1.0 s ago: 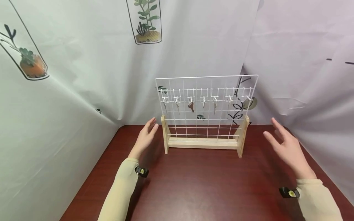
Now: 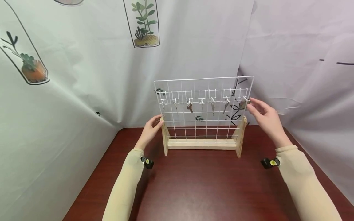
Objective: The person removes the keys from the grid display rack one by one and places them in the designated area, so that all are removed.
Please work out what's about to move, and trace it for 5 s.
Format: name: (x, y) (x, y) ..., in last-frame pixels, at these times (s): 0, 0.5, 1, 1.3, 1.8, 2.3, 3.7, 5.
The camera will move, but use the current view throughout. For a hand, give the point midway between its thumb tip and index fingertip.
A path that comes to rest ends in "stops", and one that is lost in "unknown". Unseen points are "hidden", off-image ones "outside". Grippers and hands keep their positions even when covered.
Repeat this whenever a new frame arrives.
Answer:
silver key with ring: (243, 105) (241, 104) (242, 104) (244, 103) (243, 103) (244, 104) (206, 144) (180, 173)
right hand: (248, 103) (243, 102) (242, 101) (243, 99) (242, 98) (245, 98) (205, 138) (179, 170)

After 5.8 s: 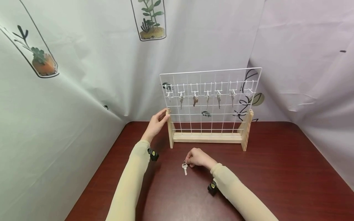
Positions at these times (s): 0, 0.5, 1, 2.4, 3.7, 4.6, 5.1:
right hand: (184, 165) (183, 165) (184, 163) (226, 123) (232, 95) stops

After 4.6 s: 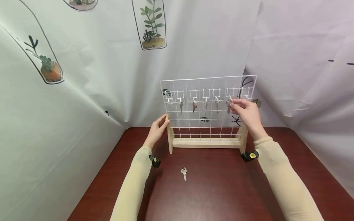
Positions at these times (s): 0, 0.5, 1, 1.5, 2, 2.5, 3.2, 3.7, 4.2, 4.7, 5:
silver key with ring: (229, 106) (230, 106) (229, 109) (218, 125) (205, 143) (197, 155) (194, 166) (193, 167) (193, 171) (192, 173) (192, 174)
right hand: (230, 102) (231, 103) (230, 107) (218, 123) (205, 142) (198, 155) (193, 165) (192, 167) (193, 172) stops

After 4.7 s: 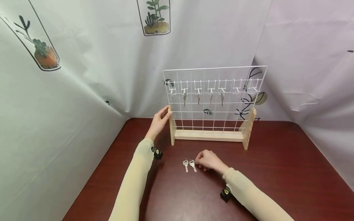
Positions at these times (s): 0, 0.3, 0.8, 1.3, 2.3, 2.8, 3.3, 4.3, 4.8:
right hand: (193, 165) (193, 166) (193, 170) (191, 168) (188, 176) (186, 176) (184, 174) (190, 163) (207, 132)

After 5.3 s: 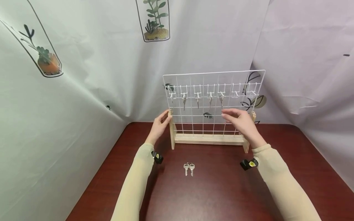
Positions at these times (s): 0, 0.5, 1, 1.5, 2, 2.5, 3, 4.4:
silver key with ring: (222, 101) (222, 101) (220, 100) (222, 101) (222, 103) (223, 104) (224, 106) (211, 141)
right hand: (221, 113) (225, 103) (220, 98) (220, 98) (222, 101) (221, 102) (222, 104) (210, 140)

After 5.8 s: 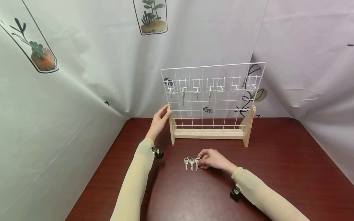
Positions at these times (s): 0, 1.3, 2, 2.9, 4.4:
right hand: (196, 163) (198, 162) (196, 162) (196, 161) (199, 155)

